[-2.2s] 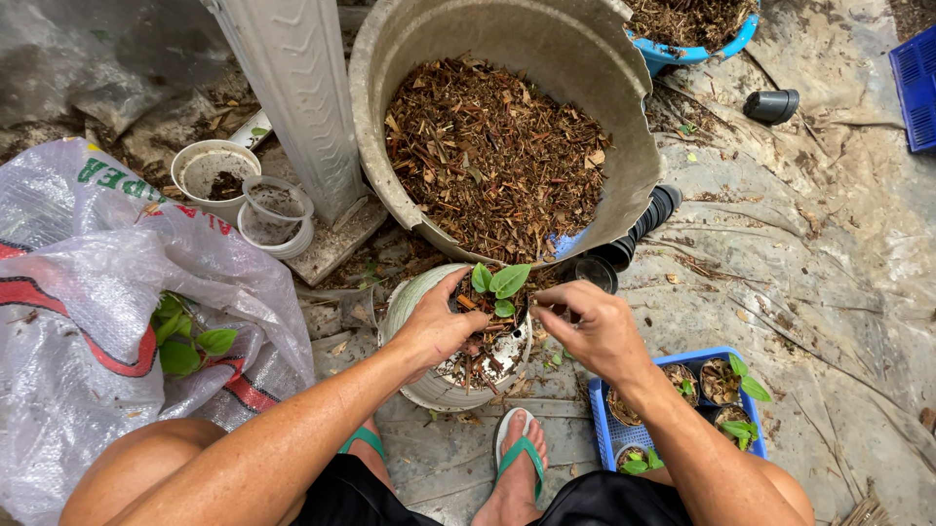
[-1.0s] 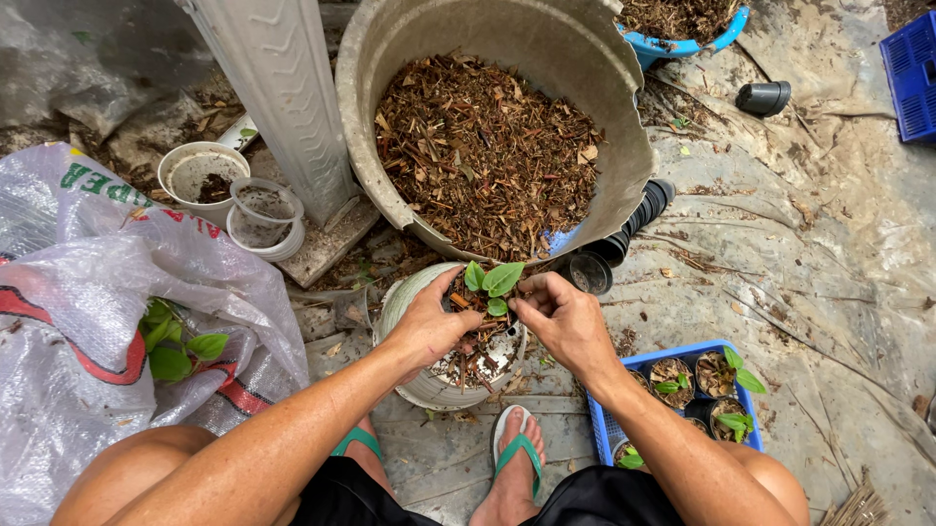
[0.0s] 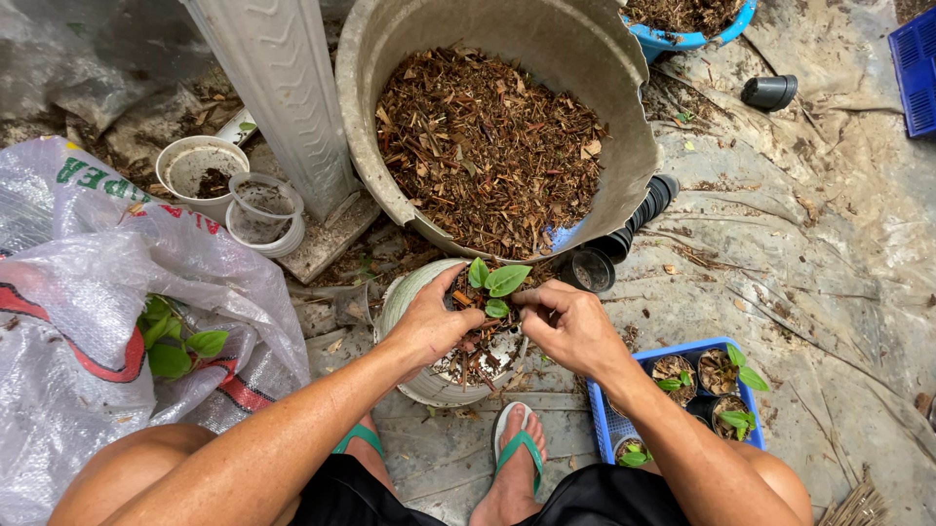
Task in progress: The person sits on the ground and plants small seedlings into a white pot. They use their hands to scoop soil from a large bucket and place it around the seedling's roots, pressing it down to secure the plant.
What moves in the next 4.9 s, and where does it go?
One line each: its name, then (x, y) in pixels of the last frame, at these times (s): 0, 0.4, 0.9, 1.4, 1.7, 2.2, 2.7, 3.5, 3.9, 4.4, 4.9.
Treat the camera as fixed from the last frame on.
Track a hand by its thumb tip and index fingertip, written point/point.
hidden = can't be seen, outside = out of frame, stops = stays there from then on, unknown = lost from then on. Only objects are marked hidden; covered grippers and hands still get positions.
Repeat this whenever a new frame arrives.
left hand: (484, 317)/(475, 269) (482, 317)/(474, 268) (482, 315)/(472, 267) (484, 317)/(476, 270) (480, 315)/(473, 267) (477, 304)/(470, 268) (466, 285)/(475, 269) (464, 292)/(473, 270) (462, 300)/(467, 267) stops
right hand: (527, 315)/(518, 300) (515, 323)/(517, 308) (522, 342)/(514, 318) (518, 341)/(512, 319) (505, 342)/(495, 314) (495, 348)/(484, 323) (490, 345)/(469, 315) (482, 348)/(464, 320) (488, 345)/(468, 314) (491, 349)/(472, 317) (505, 349)/(491, 328)

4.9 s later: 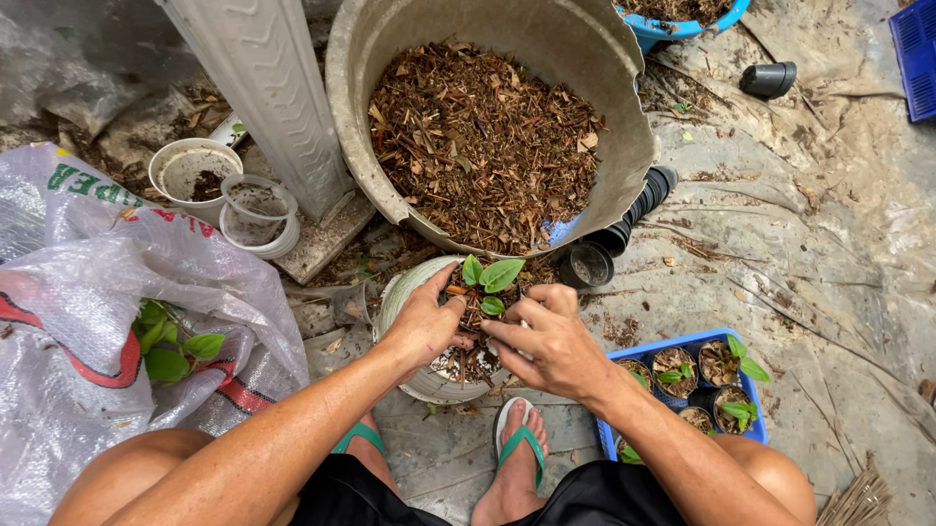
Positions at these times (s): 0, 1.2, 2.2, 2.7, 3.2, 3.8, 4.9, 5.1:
right hand: (501, 346)/(487, 325) (512, 331)/(510, 316) (508, 294)/(496, 241) (510, 293)/(487, 261) (512, 293)/(491, 270) (512, 295)/(485, 270) (508, 296)/(492, 280) (507, 295)/(491, 281)

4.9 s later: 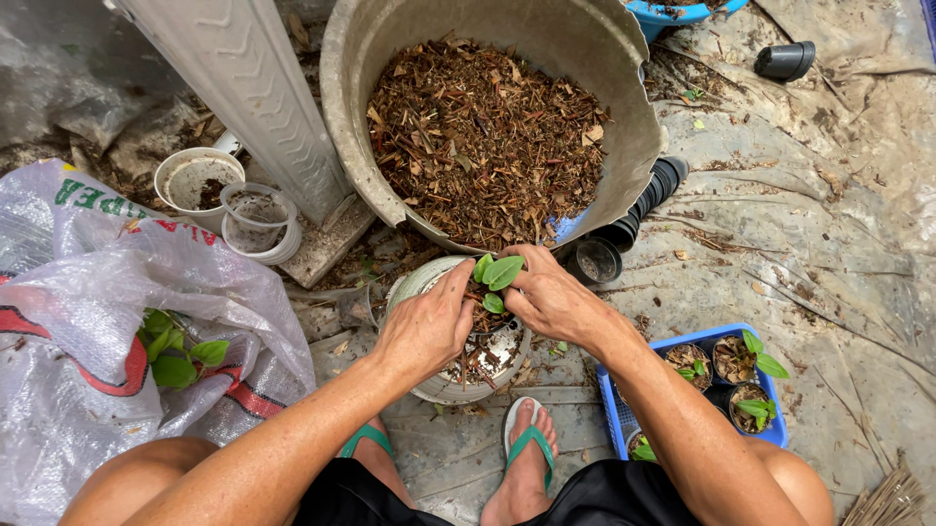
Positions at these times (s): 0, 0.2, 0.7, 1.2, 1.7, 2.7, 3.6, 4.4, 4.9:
green seedling in small black pot: (490, 289) (493, 291) (498, 296) (493, 296) (489, 315) (499, 296) (495, 292) stops
handful of brown bark mulch: hidden hidden hidden hidden (535, 173) (521, 202) (489, 260) hidden hidden
left hand: (469, 307)/(467, 262) (470, 307)/(470, 263) (471, 317)/(486, 275) (460, 326)/(493, 279) (476, 324)/(491, 307) (462, 326)/(502, 289) (459, 315)/(498, 276) (463, 309)/(484, 261) (462, 305)/(482, 261)
right hand: (510, 295)/(494, 279) (509, 295)/(493, 280) (561, 228)/(548, 217) (540, 173)/(541, 166) (527, 172)/(534, 155) (527, 217)/(513, 202) (513, 275)/(492, 262) (559, 201)/(548, 190) (511, 271)/(491, 250)

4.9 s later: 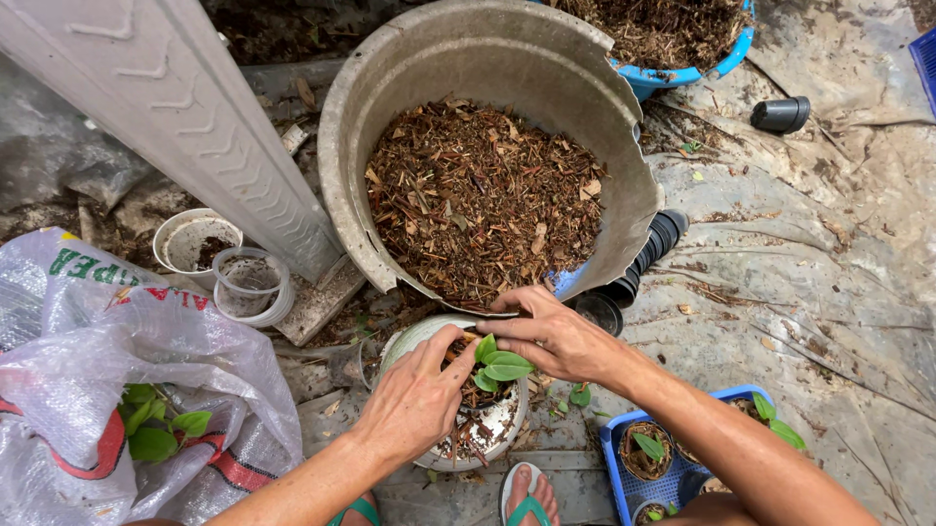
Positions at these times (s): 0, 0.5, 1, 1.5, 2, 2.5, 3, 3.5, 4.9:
left hand: (453, 388)/(474, 341) (456, 387)/(472, 338) (442, 350)/(444, 310) (446, 369)/(438, 356) (467, 383)/(444, 315) (506, 379)/(484, 345) (504, 380)/(483, 358) (493, 389)/(479, 363) (496, 388)/(491, 367)
right hand: (505, 351)/(484, 329) (508, 360)/(491, 335) (541, 333)/(527, 325) (531, 355)/(515, 324) (532, 348)/(515, 328) (586, 261)/(579, 251) (532, 232)/(531, 220) (526, 253)/(523, 234) (516, 231)/(514, 215)

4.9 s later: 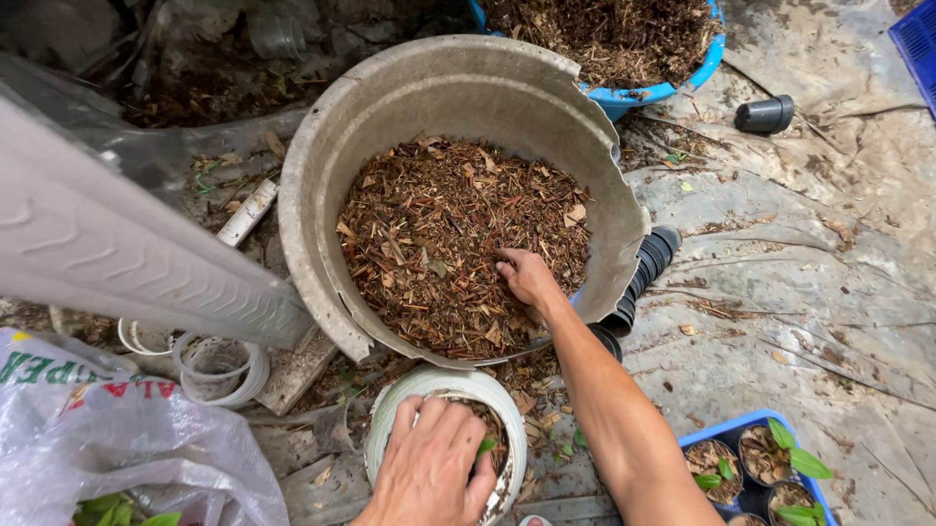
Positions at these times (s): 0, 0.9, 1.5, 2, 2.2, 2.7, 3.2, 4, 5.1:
handful of brown bark mulch: hidden (528, 263) (518, 381) (488, 403) (489, 420) hidden hidden hidden hidden
left hand: (483, 465)/(475, 442) (484, 448)/(472, 432) (474, 439)/(464, 424) (473, 441)/(464, 425) (474, 442)/(465, 426) (477, 450)/(469, 415) (482, 464)/(476, 388) (477, 453)/(488, 406) (479, 468)/(487, 437)
right hand: (499, 268)/(496, 250) (523, 268)/(526, 254) (525, 398)/(513, 388) (504, 419)/(487, 383) (498, 422)/(487, 397) (496, 442)/(477, 413) (508, 414)/(495, 390) (495, 482)/(518, 450) (568, 466)/(564, 452)

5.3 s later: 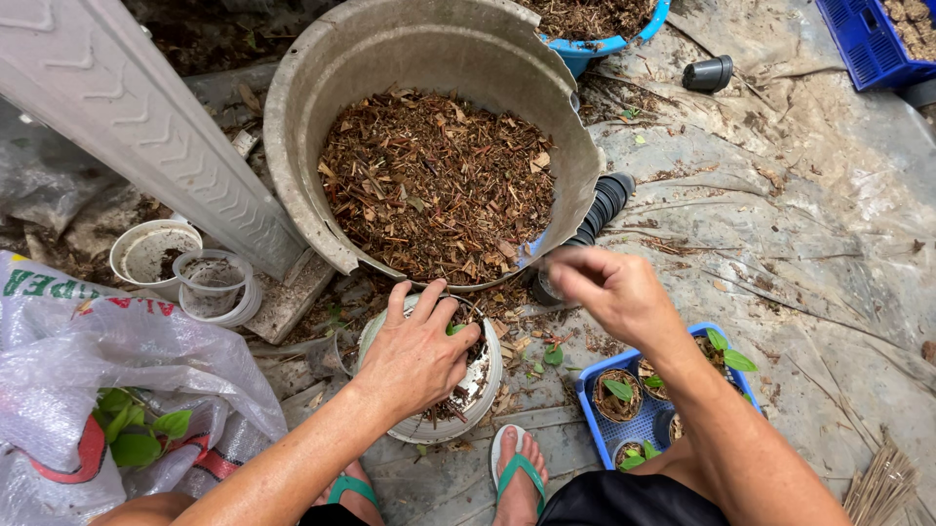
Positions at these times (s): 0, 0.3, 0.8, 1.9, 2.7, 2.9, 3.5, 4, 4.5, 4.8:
left hand: (462, 361)/(467, 336) (462, 361)/(468, 332) (462, 361)/(471, 330) (467, 355)/(465, 279) stops
right hand: (550, 287)/(552, 270) (497, 348)/(499, 336) (492, 365)/(481, 349) (505, 324)/(479, 297) (496, 316)/(500, 314) (492, 319)/(497, 313) (489, 348)/(480, 326) (494, 327)/(474, 303) (489, 334)/(467, 310) (492, 335)/(465, 312)

